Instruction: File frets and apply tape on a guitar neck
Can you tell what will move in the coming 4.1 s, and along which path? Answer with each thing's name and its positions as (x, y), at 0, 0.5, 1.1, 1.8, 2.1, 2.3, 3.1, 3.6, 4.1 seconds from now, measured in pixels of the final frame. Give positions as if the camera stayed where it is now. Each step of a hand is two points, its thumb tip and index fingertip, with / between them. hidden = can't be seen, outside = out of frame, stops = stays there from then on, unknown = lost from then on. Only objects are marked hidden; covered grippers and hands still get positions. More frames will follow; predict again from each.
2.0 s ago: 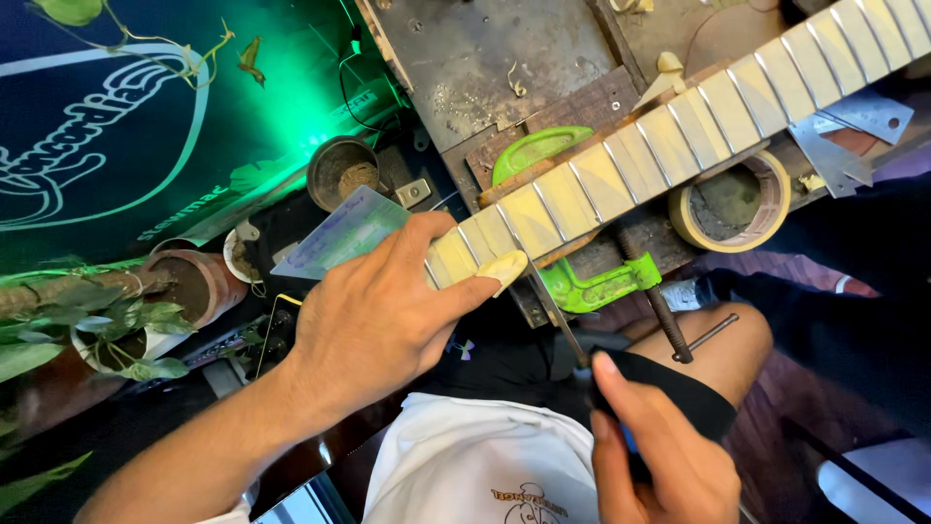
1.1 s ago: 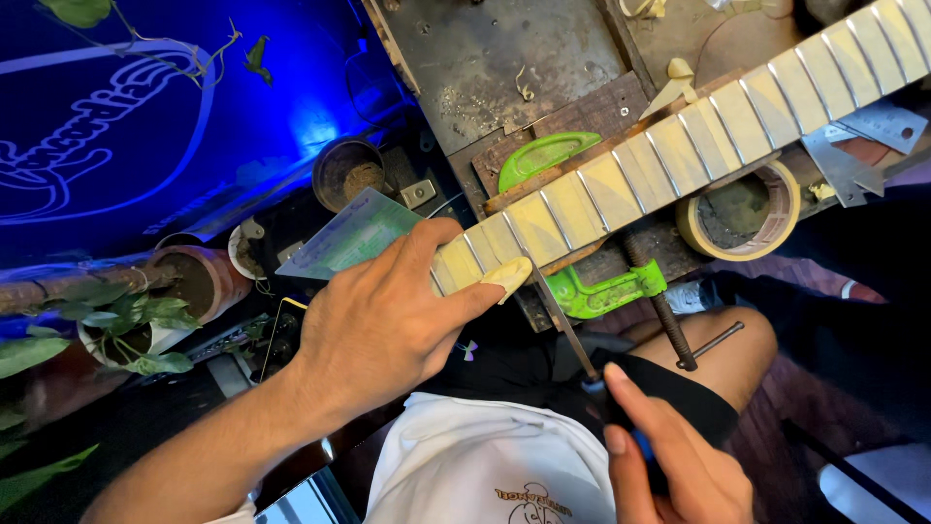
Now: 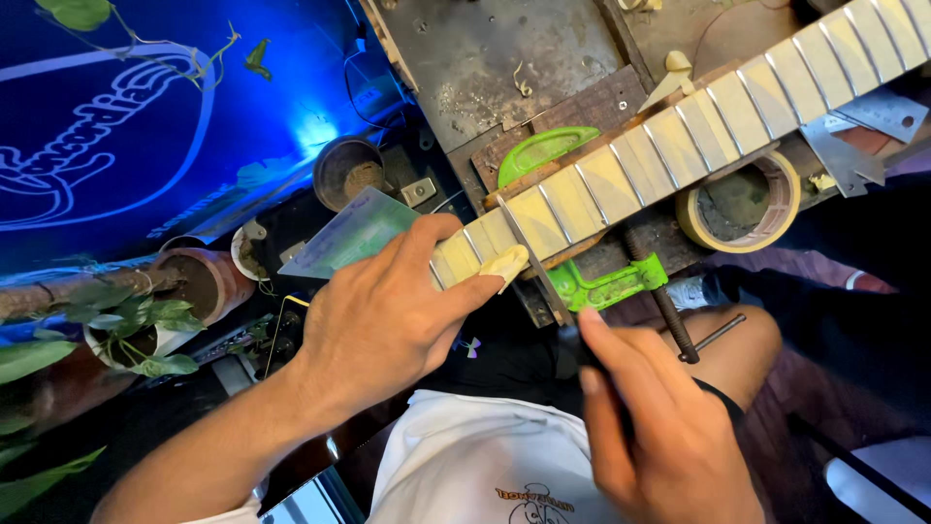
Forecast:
fret file with black and blue handle: (567, 327) (564, 324) (561, 322) (576, 346) (554, 312) (591, 340) (559, 324) (541, 277) (572, 335)
right hand: (590, 378)/(585, 317) (588, 371)/(579, 313) (584, 370)/(577, 310) (602, 391)/(600, 337) (578, 359)/(575, 301) (621, 391)/(617, 334) (579, 366)/(573, 308) (570, 330)/(562, 282) (599, 389)/(592, 334)

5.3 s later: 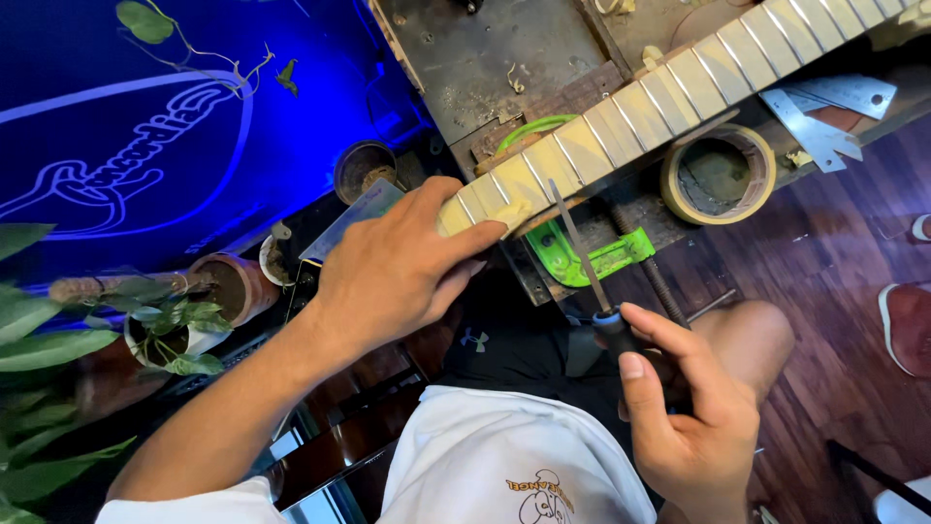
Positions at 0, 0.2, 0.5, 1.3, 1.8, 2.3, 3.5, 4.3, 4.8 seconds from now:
fret file with black and blue handle: (605, 313) (622, 326) (605, 320) (572, 320) (545, 271) (563, 300) (569, 297) (555, 245) (564, 307)
masked guitar neck: (640, 118) (642, 117) (637, 119) (624, 122) (624, 117) (625, 124) (631, 121) (634, 116) (622, 125)
left hand: (473, 267)/(495, 224) (474, 257)/(432, 166) (474, 258)/(487, 228) (463, 267)/(485, 236) (464, 263)/(482, 239) (464, 265)/(481, 245) (460, 270)/(486, 248) (474, 248)/(472, 232) (467, 258)/(480, 239)
right hand: (634, 355)/(633, 313) (650, 370)/(649, 328) (630, 373)/(631, 324) (598, 365)/(588, 321) (564, 322)/(559, 262) (587, 350)/(574, 296) (602, 350)/(590, 287) (582, 293)/(575, 239) (580, 358)/(576, 309)

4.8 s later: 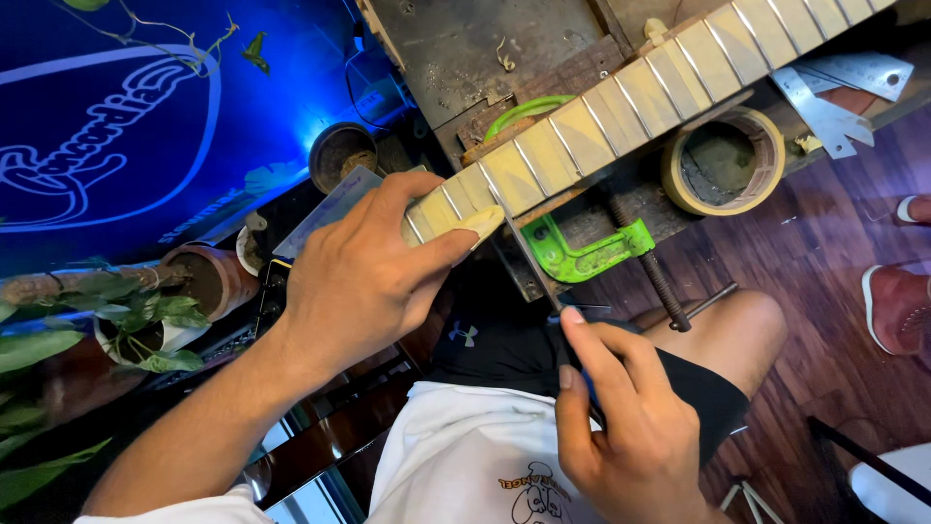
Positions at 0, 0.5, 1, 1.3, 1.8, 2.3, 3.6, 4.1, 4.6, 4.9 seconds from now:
fret file with black and blue handle: (557, 311) (566, 315) (574, 331) (564, 321) (637, 247) (550, 310) (534, 270) (541, 282) (552, 295) (565, 319)
masked guitar neck: (623, 111) (626, 107) (621, 116) (619, 109) (624, 106) (607, 121) (618, 113) stops
left hand: (453, 258)/(466, 237) (445, 268)/(471, 238) (444, 270)/(474, 241) (453, 261)/(468, 239) (456, 262)/(483, 212) (463, 255)/(459, 236) (456, 271)/(477, 237) (454, 265)/(475, 235) (452, 266)/(472, 243) (455, 265)/(478, 237)
right hand: (575, 366)/(571, 314) (588, 372)/(575, 314) (600, 385)/(568, 338) (588, 376)/(557, 329) (639, 309)/(661, 250) (569, 363)/(568, 307) (550, 327)/(549, 259) (562, 344)/(564, 270) (568, 362)/(559, 291) (585, 375)/(582, 313)

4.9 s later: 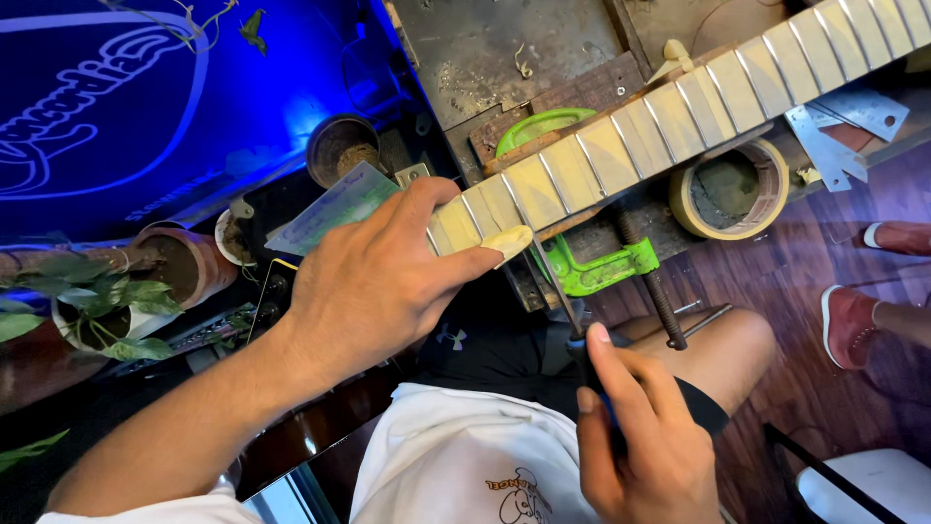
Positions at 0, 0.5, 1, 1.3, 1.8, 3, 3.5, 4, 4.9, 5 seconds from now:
fret file with black and blue handle: (576, 338) (561, 308) (570, 331) (553, 289) (584, 311) (541, 258) (542, 240) (596, 214) (763, 258) (749, 246)
masked guitar neck: (644, 135) (642, 137) (643, 135) (648, 137) (650, 135) (642, 137) (644, 134) (640, 133) (672, 117) (671, 122)
left hand: (467, 277)/(493, 250) (460, 281)/(489, 252) (465, 272)/(481, 249) (475, 269)/(480, 242) (492, 282)/(484, 250) (480, 269)/(485, 251) (478, 267)/(485, 252) (483, 264)/(478, 237) (480, 266)/(458, 220) (479, 268)/(458, 216)
right hand: (592, 394)/(596, 335) (577, 362)/(582, 297) (582, 385)/(587, 324) (558, 344)/(560, 274) (608, 363)/(605, 302) (556, 323)/(548, 255) (556, 295)/(556, 228) (615, 280)/(627, 221) (715, 323)/(793, 262) (691, 318)/(778, 254)

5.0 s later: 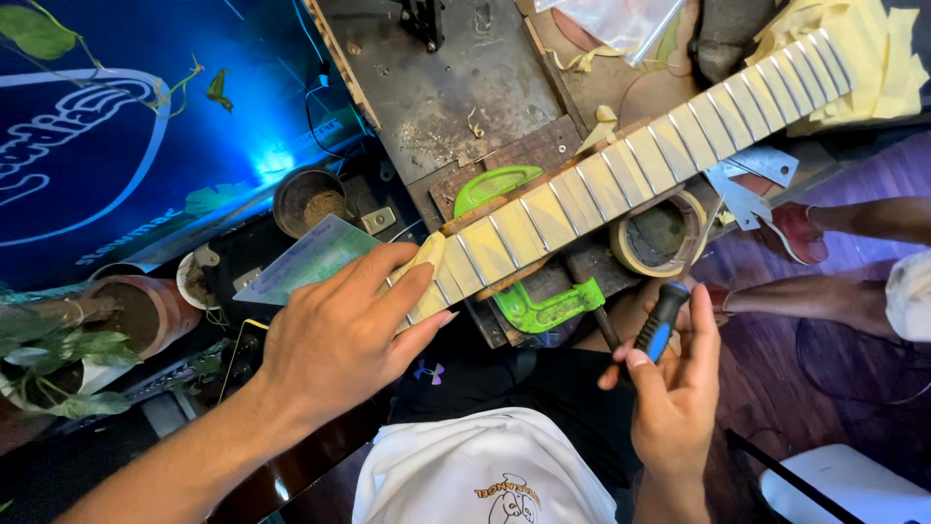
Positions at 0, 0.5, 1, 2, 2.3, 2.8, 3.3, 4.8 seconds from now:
fret file with black and blue handle: (676, 287) (635, 264) stops
masked guitar neck: (599, 189) (592, 201) (593, 211) (629, 220) (627, 220) (628, 220) (627, 219) (550, 267)
strip of masking tape: hidden hidden hidden hidden hidden (506, 267) (505, 266) (434, 133)
left hand: (442, 319)/(420, 273) (444, 320)/(421, 269) (440, 328)/(434, 264) (451, 343)/(439, 277) (452, 342)/(439, 276) (453, 338)/(443, 278) (452, 340)/(438, 272) (455, 346)/(433, 270)
right hand: (635, 351)/(702, 291) (579, 333)/(624, 264) (580, 325)/(613, 262) (592, 318)/(589, 291) (587, 326)/(576, 311) (516, 298)/(520, 316) (524, 302)/(528, 306) (451, 129)/(448, 130)

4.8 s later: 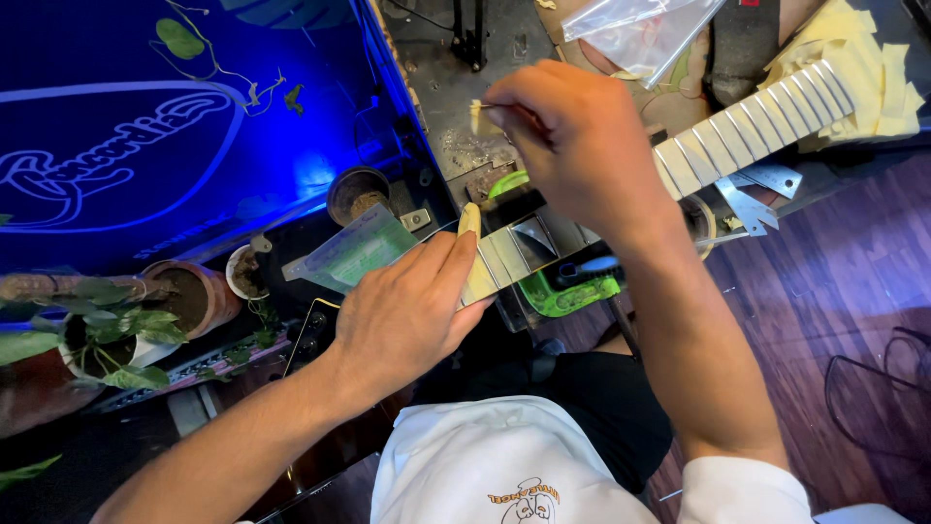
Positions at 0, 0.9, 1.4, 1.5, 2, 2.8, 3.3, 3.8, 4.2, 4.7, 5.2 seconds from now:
masked guitar neck: (570, 227) (571, 211) (674, 177) (671, 187) (657, 205) stops
strip of masking tape: (480, 118) (568, 157) (548, 202) (537, 207) (537, 214) (548, 286) (554, 292) (569, 298) (587, 266) (588, 269) (569, 281)
left hand: (482, 310)/(469, 238) (499, 311)/(479, 237) (512, 261)/(503, 175) (515, 245)/(512, 196) (503, 208)/(503, 154) (522, 260)/(537, 185) (540, 260)/(547, 201) (551, 277)/(561, 248) (578, 329)/(603, 284) (583, 333)/(610, 294) (532, 268)/(534, 217)
right hand: (495, 112)/(493, 112) (597, 164)/(589, 155) (574, 212)/(571, 201) (562, 222)/(559, 207) (591, 220)/(586, 185) (552, 259)/(557, 261) (560, 267)/(565, 272) (581, 276)/(612, 262) (580, 293)/(582, 290) (570, 287)/(579, 281) (575, 297)/(576, 298)

